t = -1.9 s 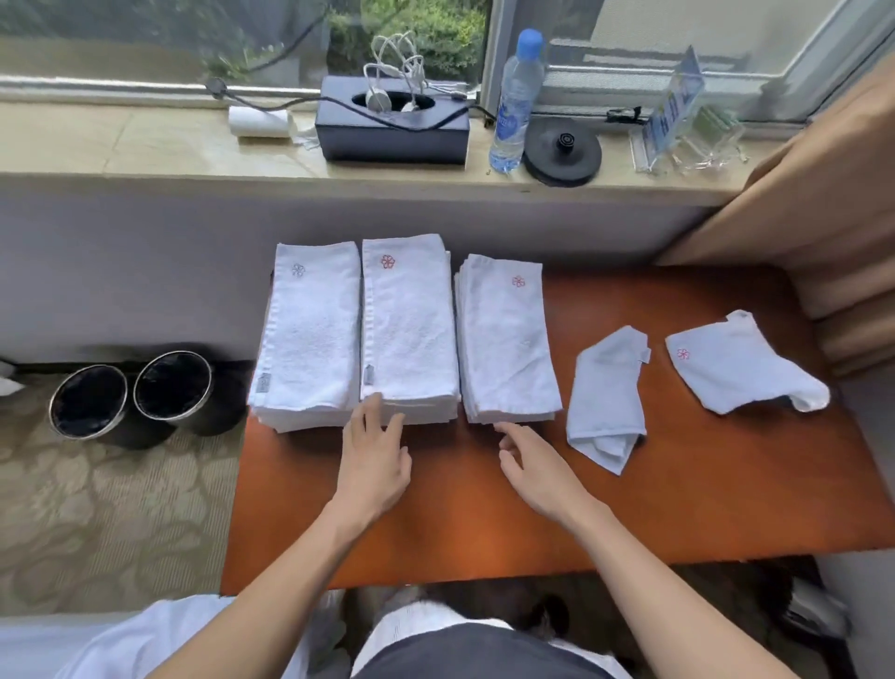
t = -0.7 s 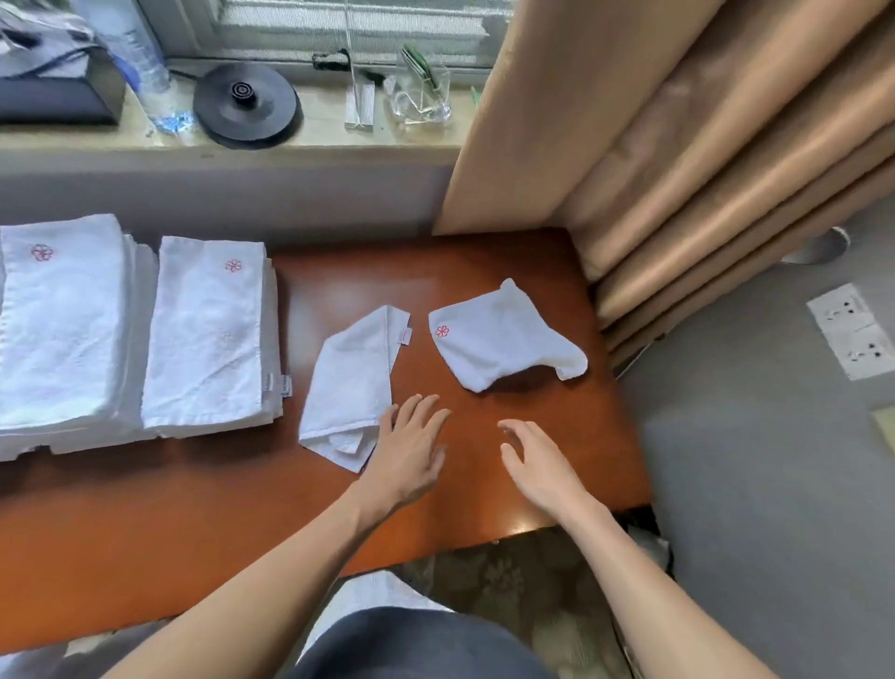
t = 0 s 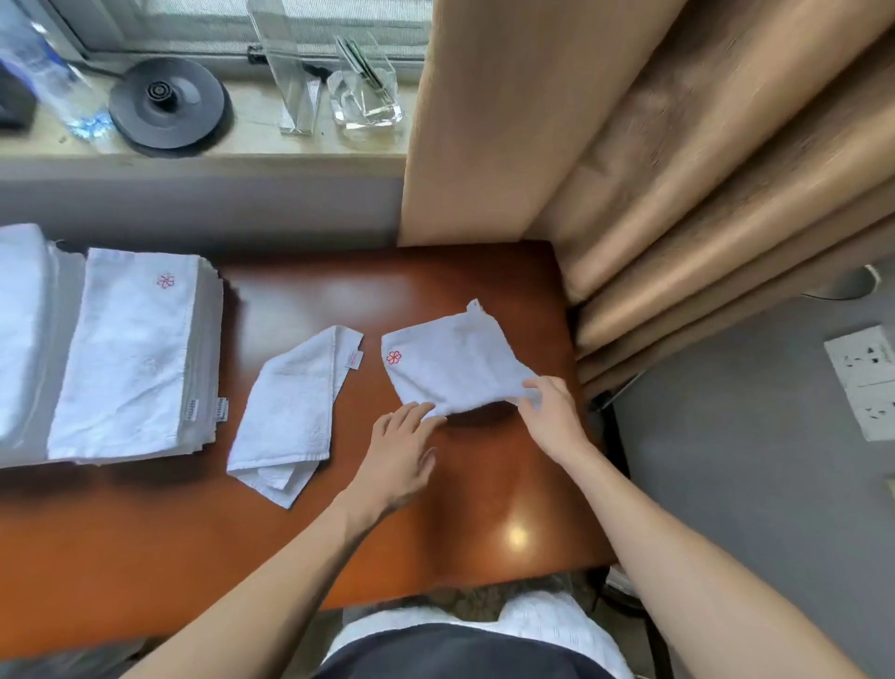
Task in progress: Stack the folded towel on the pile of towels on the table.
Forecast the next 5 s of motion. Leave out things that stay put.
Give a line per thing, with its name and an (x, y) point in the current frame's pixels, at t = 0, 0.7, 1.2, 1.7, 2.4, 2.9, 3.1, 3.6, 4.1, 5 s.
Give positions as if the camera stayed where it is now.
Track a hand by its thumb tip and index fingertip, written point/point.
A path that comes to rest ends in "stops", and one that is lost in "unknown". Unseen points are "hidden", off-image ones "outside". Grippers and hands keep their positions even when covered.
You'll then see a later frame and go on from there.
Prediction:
white towel with red flower: (454, 361) (520, 401) (628, 396) (652, 468) (667, 411) (689, 441) (690, 444) (695, 461) (709, 476) (713, 434)
left hand: (431, 447)/(441, 415) (595, 459)/(560, 405) (639, 421)/(640, 417) (778, 395)/(787, 384) (714, 425)/(707, 426) (770, 471)/(765, 430) (762, 463)/(773, 437) (787, 455)/(790, 456) (805, 462)/(768, 452) (809, 429)/(817, 392)
right hand: (525, 402)/(526, 386) (570, 401)/(568, 376) (681, 400)/(694, 374) (774, 411)/(769, 378) (801, 404)/(795, 418) (801, 461)/(794, 461) (808, 457)/(805, 468) (819, 457)/(800, 476) (829, 457)/(781, 455) (851, 436)/(836, 415)

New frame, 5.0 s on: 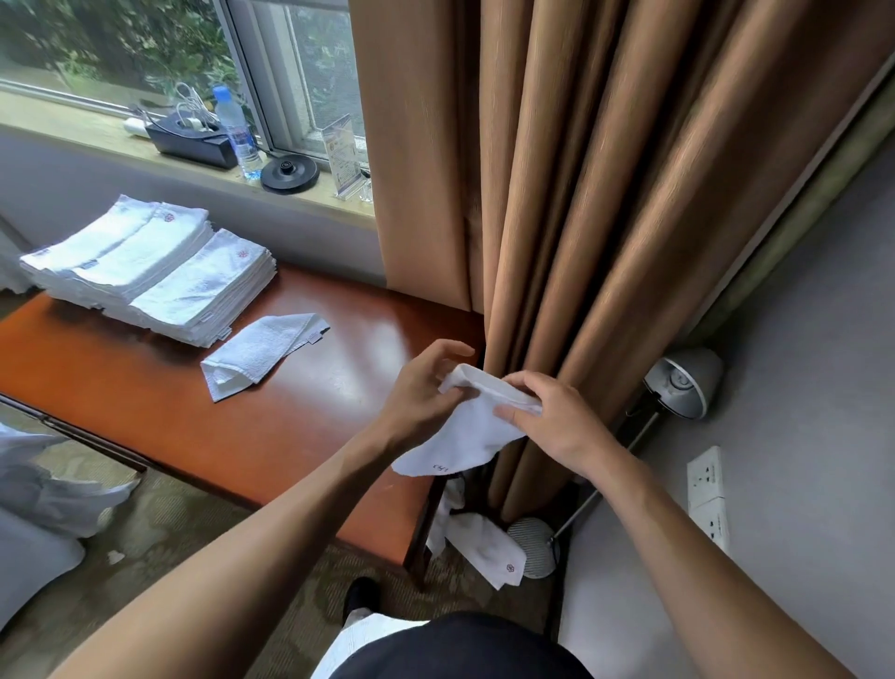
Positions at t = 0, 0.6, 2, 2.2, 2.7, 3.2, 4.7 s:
white towel with red flower: (467, 427) (502, 439) (478, 434) (476, 448) (470, 442) (466, 449) (342, 375)
left hand: (470, 389)/(471, 354) (482, 411)/(477, 412) (480, 396)/(487, 368) (455, 412)/(455, 402) (449, 397)/(451, 390) (433, 391)/(443, 382) (315, 337)/(315, 327)
right hand: (498, 405)/(497, 390) (521, 394)/(527, 370) (489, 404)/(484, 402) (503, 402)/(500, 403) (490, 399)/(491, 389) (479, 396)/(476, 398) (383, 333)/(383, 321)

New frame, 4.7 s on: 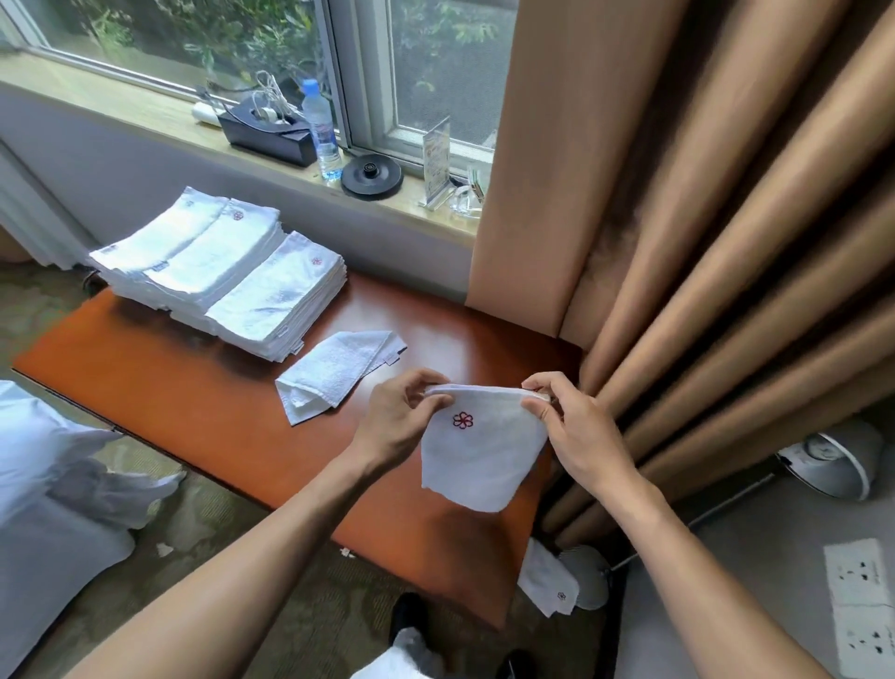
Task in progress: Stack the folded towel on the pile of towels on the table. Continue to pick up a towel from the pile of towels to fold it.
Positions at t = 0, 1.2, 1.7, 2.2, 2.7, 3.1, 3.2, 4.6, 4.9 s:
white towel with red flower: (480, 445) (110, 360) (99, 280) (206, 245) (258, 267) (267, 278) stops
left hand: (447, 397)/(450, 388) (79, 328)/(72, 323) (91, 230)/(94, 229) (208, 194)/(210, 190) (270, 227)/(274, 224) (274, 243)/(287, 239) (268, 252)/(285, 242) (298, 377)/(318, 362) (303, 389)/(321, 377)
right hand: (526, 399)/(526, 384) (163, 307)/(161, 314) (164, 239)/(160, 236) (265, 214)/(260, 206) (318, 249)/(313, 245) (298, 280)/(300, 272) (289, 292)/(292, 281) (324, 382)/(336, 372) (320, 395)/(328, 386)

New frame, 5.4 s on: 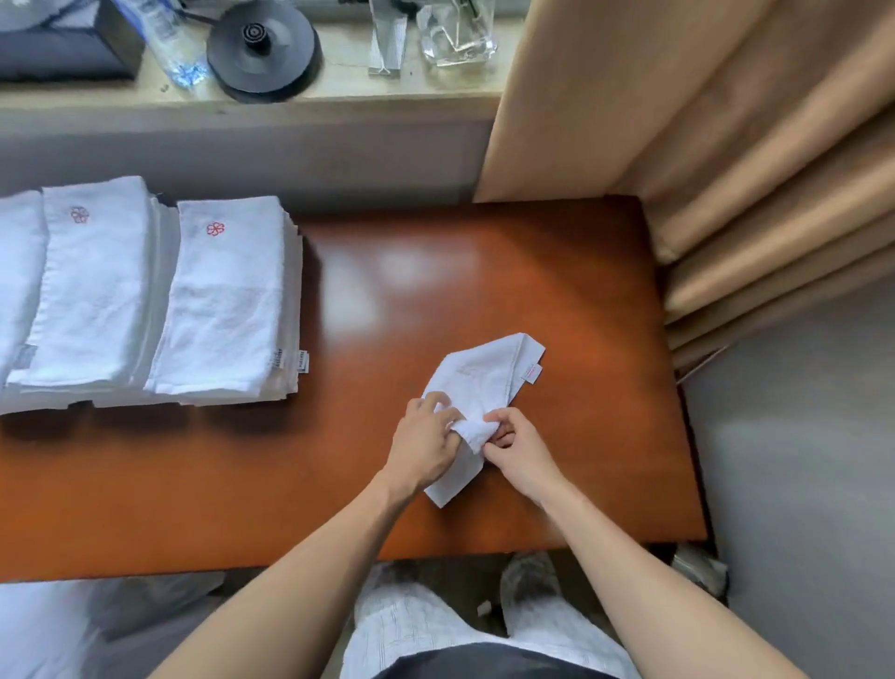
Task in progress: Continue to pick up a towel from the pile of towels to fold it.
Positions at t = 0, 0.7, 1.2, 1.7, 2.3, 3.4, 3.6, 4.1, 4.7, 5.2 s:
white towel with red flower and tag: (475, 399) (605, 418) (733, 305) outside outside outside outside outside outside outside
left hand: (450, 428)/(459, 421) (624, 353)/(613, 384) (876, 164)/(842, 226) unknown
right hand: (487, 450)/(484, 425) (658, 377)/(659, 381) (813, 279)/(811, 281) outside unknown

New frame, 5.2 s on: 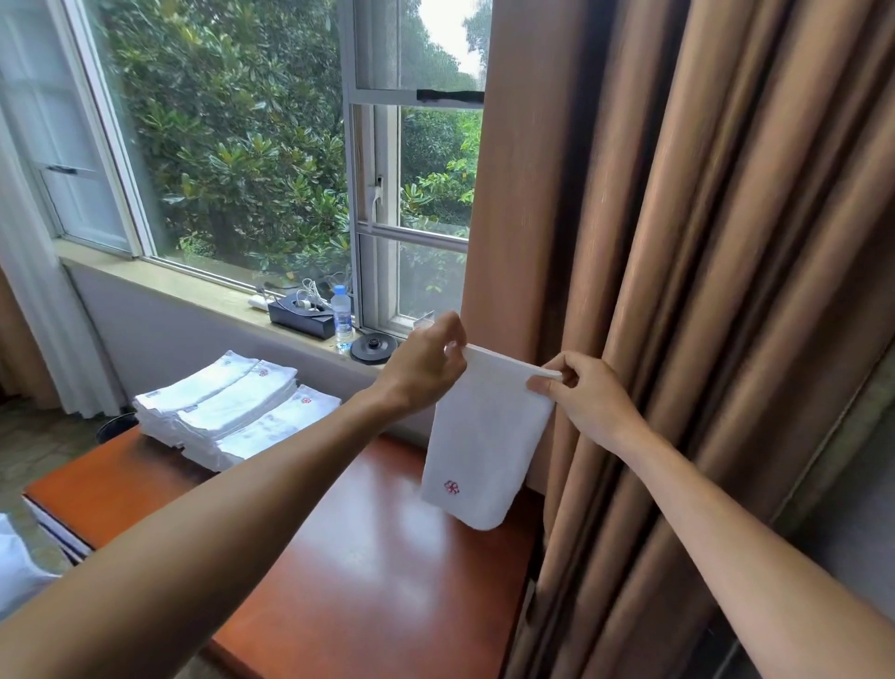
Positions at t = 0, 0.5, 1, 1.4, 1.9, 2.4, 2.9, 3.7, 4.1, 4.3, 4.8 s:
white towel with red flower and tag: (488, 435) (494, 430) (436, 502) (387, 551) (260, 541) (176, 534) (138, 507) (140, 443) (232, 398) (261, 408) (278, 425)
left hand: (454, 346)/(457, 345) (452, 354)/(455, 349) (442, 429)/(445, 422) (375, 560)/(371, 547) (252, 533)/(264, 527) (147, 527)/(147, 526) (129, 482)/(122, 480) (147, 409)/(157, 401) (238, 364)/(240, 361) (277, 366)/(281, 362) (274, 404)/(290, 391)
right hand: (526, 379)/(539, 382) (526, 372)/(546, 381) (456, 443)/(457, 441) (392, 502)/(390, 506) (279, 541)/(285, 508) (221, 517)/(201, 519) (155, 492)/(140, 495) (163, 422)/(155, 415) (261, 378)/(258, 380) (299, 380)/(298, 380) (320, 404)/(322, 405)

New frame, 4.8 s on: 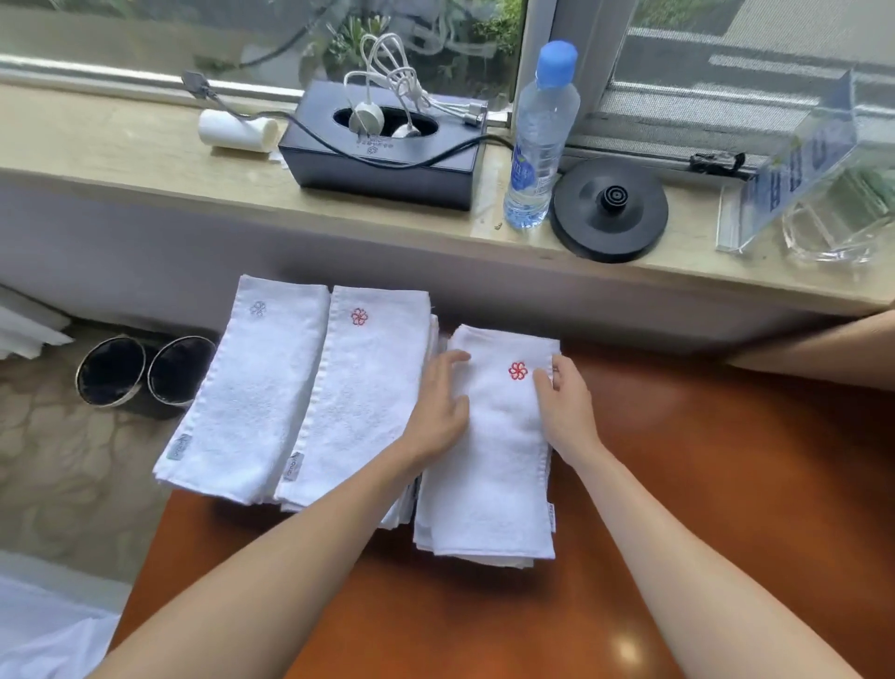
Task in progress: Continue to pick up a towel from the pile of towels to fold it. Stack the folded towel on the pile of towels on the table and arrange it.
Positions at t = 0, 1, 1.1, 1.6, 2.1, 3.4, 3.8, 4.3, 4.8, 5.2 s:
stack of folded white towels: (487, 469) (487, 469) (487, 469) (487, 469) (487, 464) (483, 444) (483, 444) (480, 450) (478, 454) (473, 459)
left hand: (457, 402)/(465, 359) (439, 522)/(455, 475) (436, 538)/(452, 501) (468, 468)/(484, 439) (547, 387)/(508, 356) (530, 372)/(494, 364) (530, 371)/(493, 364) (520, 389)/(498, 377) (515, 399)/(479, 363) (509, 404)/(475, 376)
right hand: (541, 371)/(535, 364) (522, 547)/(545, 522) (521, 562)/(546, 540) (492, 549)/(508, 578) (495, 508)/(508, 529) (499, 487)/(493, 524) (497, 478)/(489, 518) (492, 483)/(479, 543) (492, 489)/(478, 508) (486, 494)/(476, 516)

